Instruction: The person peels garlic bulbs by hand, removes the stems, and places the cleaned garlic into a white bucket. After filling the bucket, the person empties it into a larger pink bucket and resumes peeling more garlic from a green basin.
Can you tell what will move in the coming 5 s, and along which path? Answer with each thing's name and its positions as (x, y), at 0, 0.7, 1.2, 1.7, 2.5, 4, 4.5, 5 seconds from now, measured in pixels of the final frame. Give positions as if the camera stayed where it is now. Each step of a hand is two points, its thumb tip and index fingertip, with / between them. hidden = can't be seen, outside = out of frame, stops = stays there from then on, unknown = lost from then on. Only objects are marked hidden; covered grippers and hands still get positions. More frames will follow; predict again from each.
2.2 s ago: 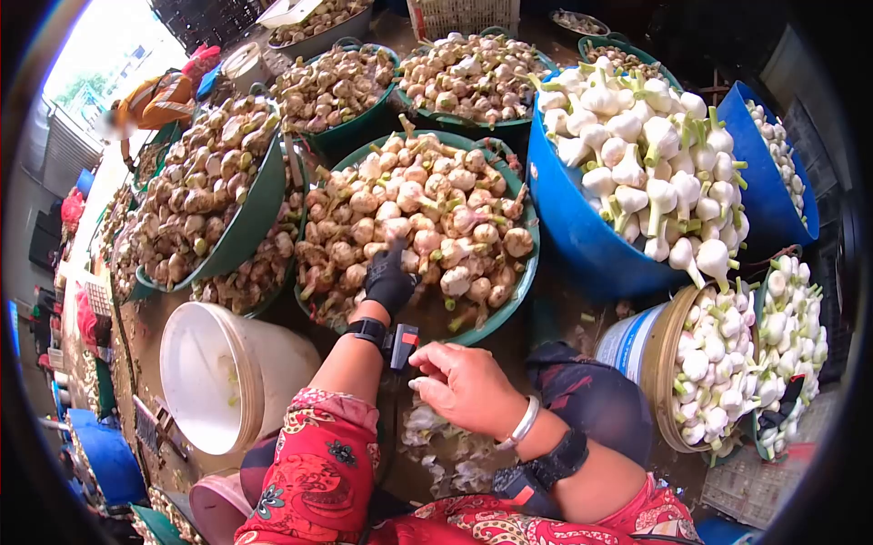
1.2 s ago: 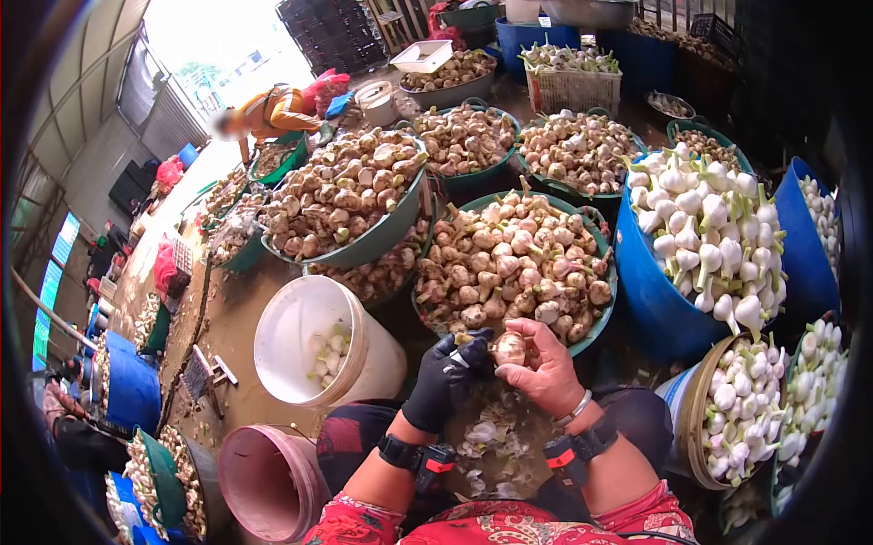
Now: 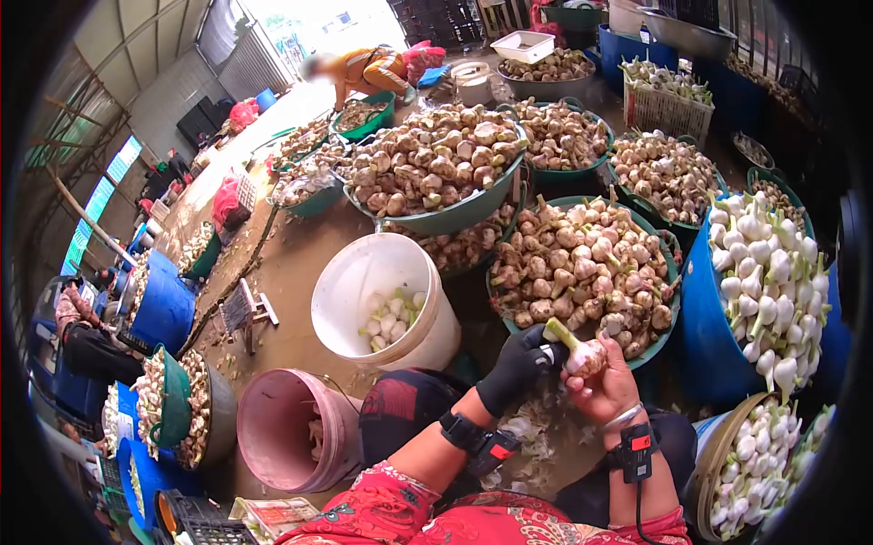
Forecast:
garlic bulb with green stem: (585, 358) (591, 351) (594, 368) (589, 376) (582, 351) (585, 355) (580, 355) (575, 375)
left hand: (560, 350)/(567, 338) (560, 360)/(571, 347) (569, 358)/(574, 353) (558, 370)/(566, 353) (565, 360)/(571, 337) (569, 353)/(574, 335) (555, 347)/(563, 333) (550, 361)/(560, 344)
right hand: (607, 329)/(575, 348) (584, 359)/(591, 337) (610, 361)/(588, 369) (618, 365)/(585, 371) (584, 368)/(596, 338) (576, 384)/(586, 330) (568, 379)/(586, 329) (592, 354)/(563, 367)

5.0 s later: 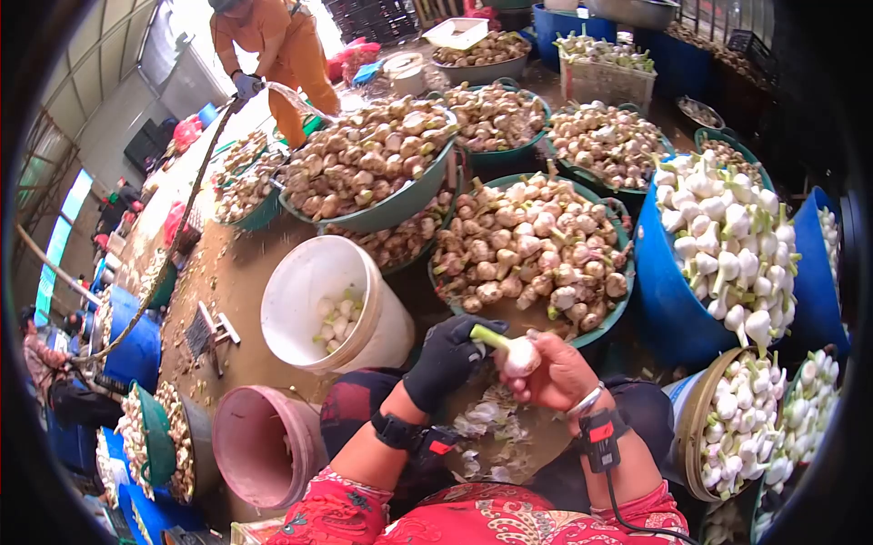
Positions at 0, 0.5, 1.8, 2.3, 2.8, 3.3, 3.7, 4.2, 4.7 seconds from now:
garlic bulb with green stem: hidden hidden hidden (553, 254) (522, 353) (521, 378) (508, 409) (503, 388) (467, 341)
left hand: (491, 346)/(499, 327) (495, 360)/(499, 331) (530, 312)/(524, 287) (540, 252)/(542, 250) (498, 341)/(509, 327) (496, 370)/(506, 361) (496, 380)/(509, 355) (475, 368)/(483, 349) (438, 331)/(442, 319)
right hand: (534, 334)/(505, 350) (532, 343)/(510, 346) (533, 367)/(521, 358) (568, 312)/(583, 280) (510, 369)/(521, 326) (534, 367)/(523, 353) (520, 377)/(491, 402) (526, 359)/(514, 356) (514, 374)/(519, 355)

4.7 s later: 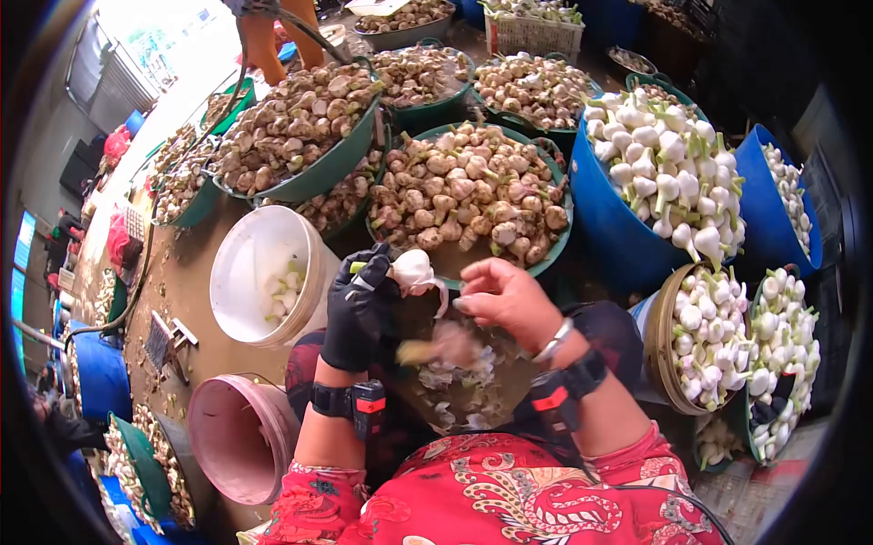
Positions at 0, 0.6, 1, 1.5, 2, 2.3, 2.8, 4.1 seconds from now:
garlic bulb with green stem: (412, 271) (433, 272) (450, 295) (428, 275) hidden hidden hidden hidden
garlic bulb with green stem: hidden hidden hidden hidden hidden hidden (491, 249) (491, 268)
left hand: (381, 264)/(384, 253) (400, 267)/(408, 266) (432, 271)/(433, 269) (396, 266)/(408, 264) (435, 233)/(434, 215) (491, 219)/(484, 203) (469, 237)/(477, 228) (459, 259)/(463, 245)
right hand: (465, 295)/(466, 277) (477, 283)/(474, 276) (471, 302)/(471, 291) (490, 295)/(496, 299) (486, 300)/(481, 297) (506, 256)/(504, 253) (478, 267)/(489, 230) (485, 274)/(487, 252)

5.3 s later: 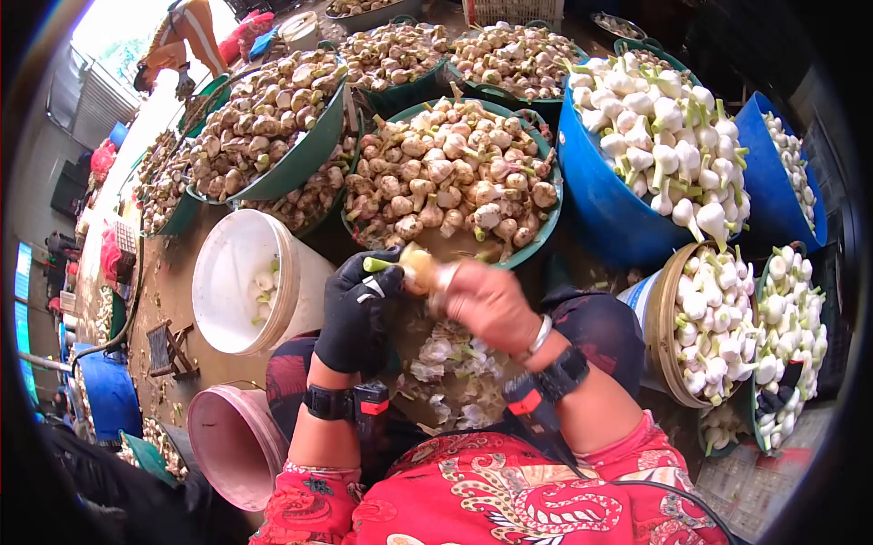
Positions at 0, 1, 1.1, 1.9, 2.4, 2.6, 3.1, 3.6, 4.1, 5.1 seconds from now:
garlic bulb with green stem: (419, 270) (404, 255) (390, 249) hidden hidden hidden hidden hidden hidden hidden
garlic bulb with green stem: hidden hidden hidden hidden (466, 218) (444, 246) (443, 260) stops
left hand: (397, 278)/(401, 256) (374, 252)/(380, 239) (356, 246)/(372, 235) (415, 209)/(400, 191) (441, 246)/(448, 223) (402, 243)/(407, 226) (407, 248)/(419, 237) (410, 256)/(419, 243) (410, 248)/(420, 234) (414, 248)/(427, 247)
right hand: (440, 306)/(428, 298) (442, 319)/(444, 311) (452, 310)/(455, 305) (470, 246)/(469, 241) (459, 212)/(455, 215) (447, 230)/(446, 229) (438, 270)/(434, 240) (445, 259)/(438, 241) (449, 250)/(438, 237) (456, 245)/(442, 240)

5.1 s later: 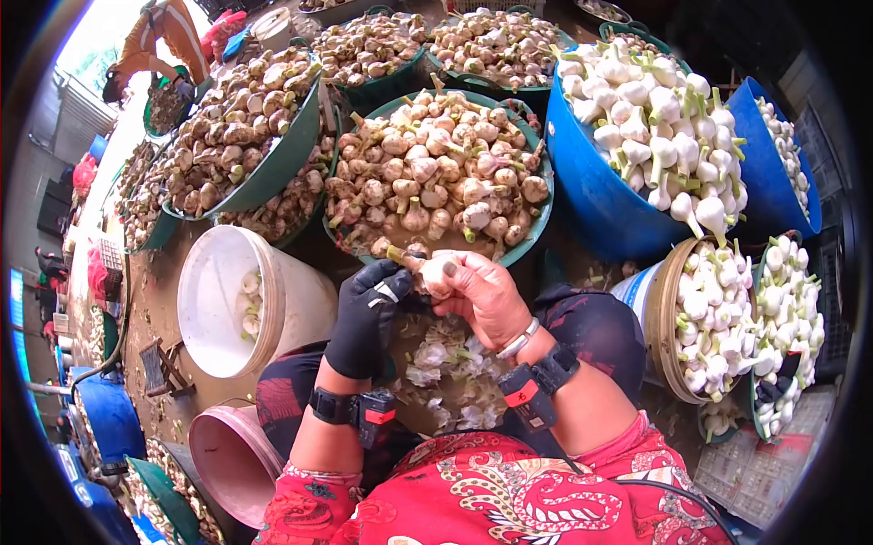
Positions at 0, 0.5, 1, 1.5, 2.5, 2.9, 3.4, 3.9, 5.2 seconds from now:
garlic bulb with green stem: (438, 277) (435, 281) (432, 317) (429, 285) (436, 286) (431, 289) (377, 278) hidden hidden
left hand: (402, 269)/(416, 265) (411, 281)/(417, 281) (410, 279)/(414, 268) (401, 296)/(403, 272) (401, 302)/(401, 275) (383, 289)/(373, 252) (348, 268)/(359, 262) (226, 278)/(226, 255) (434, 245)/(423, 232)
right hand: (448, 266)/(433, 257) (439, 272)/(424, 262) (436, 283)/(426, 316) (425, 311)/(422, 263) (436, 287)/(428, 271) (447, 274)/(423, 265) (428, 328)/(432, 324) (459, 337)/(461, 336) (499, 250)/(494, 244)

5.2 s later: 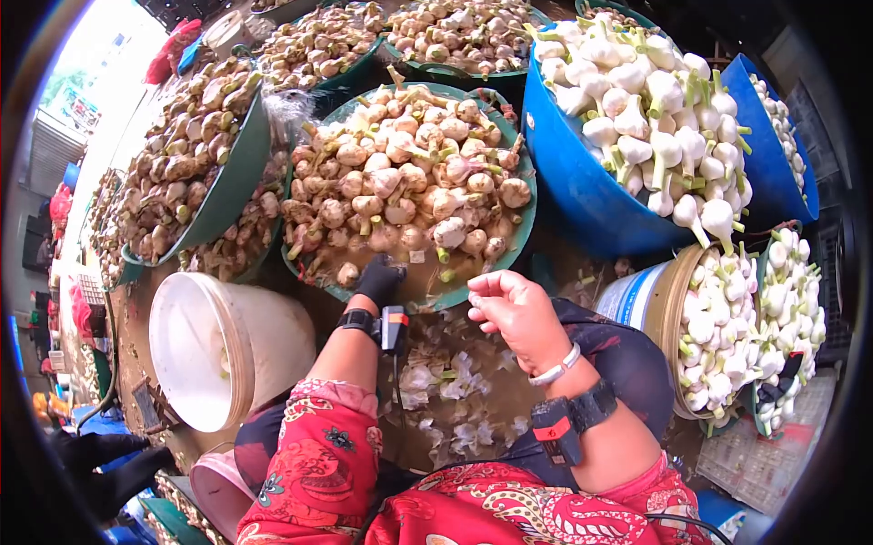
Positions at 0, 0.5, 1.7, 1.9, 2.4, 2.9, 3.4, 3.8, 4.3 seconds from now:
garlic bulb with green stem: hidden (418, 317) (431, 456) (411, 438) (413, 430) (415, 458) (325, 391) hidden hidden
left hand: (405, 268)/(392, 251) (395, 310)/(388, 270) (376, 406)/(380, 376) (370, 417)/(372, 378) (392, 420)/(385, 403) (377, 423)/(387, 398) (307, 387)/(299, 366) (299, 318)/(294, 290) (357, 279)/(351, 259)
right hand: (476, 297)/(470, 287) (412, 336)/(426, 283) (424, 387)/(407, 411) (403, 420)/(394, 363) (400, 417)/(407, 375) (408, 394)/(397, 387) (445, 387)/(435, 376) (453, 330)/(446, 320) (422, 323)/(417, 314)

